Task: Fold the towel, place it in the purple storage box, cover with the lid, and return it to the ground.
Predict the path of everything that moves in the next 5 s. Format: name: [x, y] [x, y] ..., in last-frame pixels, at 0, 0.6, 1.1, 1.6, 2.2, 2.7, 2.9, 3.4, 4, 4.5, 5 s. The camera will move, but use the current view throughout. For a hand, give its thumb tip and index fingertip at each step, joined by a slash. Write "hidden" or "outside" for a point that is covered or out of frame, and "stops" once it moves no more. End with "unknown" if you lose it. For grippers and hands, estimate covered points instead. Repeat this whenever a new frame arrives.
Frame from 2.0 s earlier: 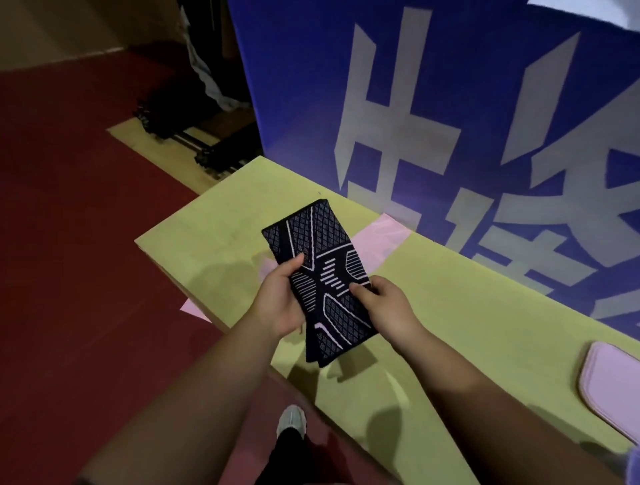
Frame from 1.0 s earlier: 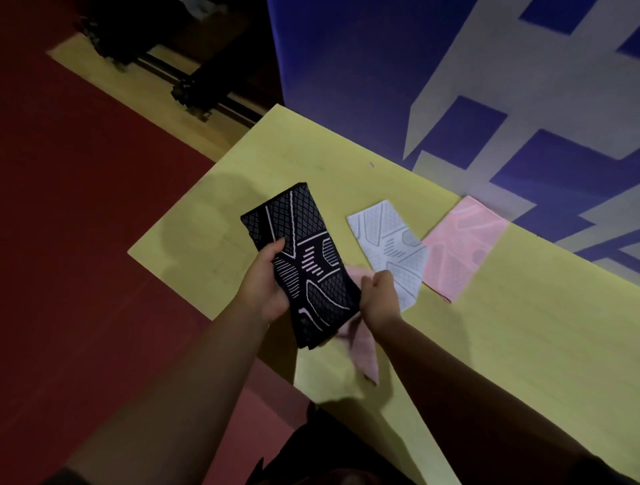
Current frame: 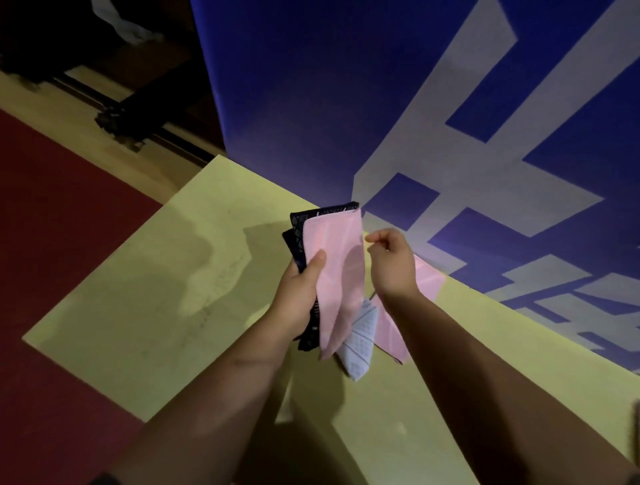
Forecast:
stack of black patterned cloths: [298, 250] [286, 235] [294, 234] [325, 241] [322, 235] [403, 272] [465, 300] outside outside outside outside
pink patterned cloth: [337, 275] [344, 256] [358, 249] [365, 220] [369, 215] hidden hidden hidden hidden hidden hidden
light blue patterned cloth: [359, 338] [355, 320] [391, 253] [364, 277] [357, 269] [460, 295] [519, 309] outside hidden hidden outside
pink patterned cloth: [415, 300] [415, 300] [415, 300] [415, 300] [406, 278] [416, 312] [470, 348] outside outside outside outside
left hand: [322, 252]/[325, 249] [305, 242]/[305, 238] [323, 241]/[322, 247] [338, 243]/[361, 251] [348, 245]/[356, 247] [377, 247]/[419, 266] [455, 279]/[485, 303] outside outside outside outside
right hand: [380, 250]/[367, 240] [361, 307]/[366, 292] [379, 237]/[377, 239] [387, 252]/[386, 260] [410, 278]/[407, 279] [439, 302]/[442, 276] [508, 331]/[510, 319] outside outside outside outside

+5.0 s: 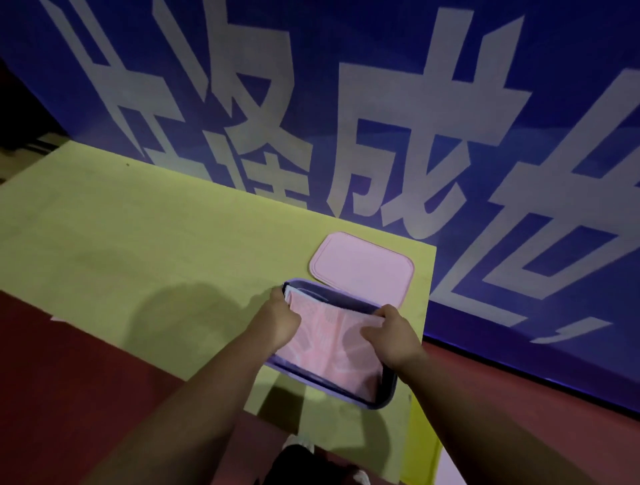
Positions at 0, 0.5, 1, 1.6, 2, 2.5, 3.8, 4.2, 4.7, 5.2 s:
stack of black patterned cloths: [330, 385] [317, 381] hidden hidden hidden hidden hidden hidden hidden hidden
light blue patterned cloth: [287, 295] [302, 329] [302, 329] [302, 329] [302, 329] hidden hidden hidden hidden hidden
purple storage box: [332, 360] [332, 360] [332, 360] [332, 360] [332, 360] [321, 376] outside outside outside outside
pale pink box lid: [361, 268] [361, 268] [361, 268] [362, 261] [350, 272] [335, 332] outside outside outside outside
left hand: [291, 315]/[286, 296] [303, 283]/[314, 282] [334, 251]/[331, 241] [314, 221]/[328, 241] [289, 266]/[298, 260] [272, 304]/[280, 290] outside outside outside outside
right hand: [365, 328]/[373, 320] [357, 307]/[353, 307] [382, 276]/[398, 274] [405, 269]/[402, 276] [405, 296]/[410, 288] [392, 345]/[412, 340] outside outside outside outside

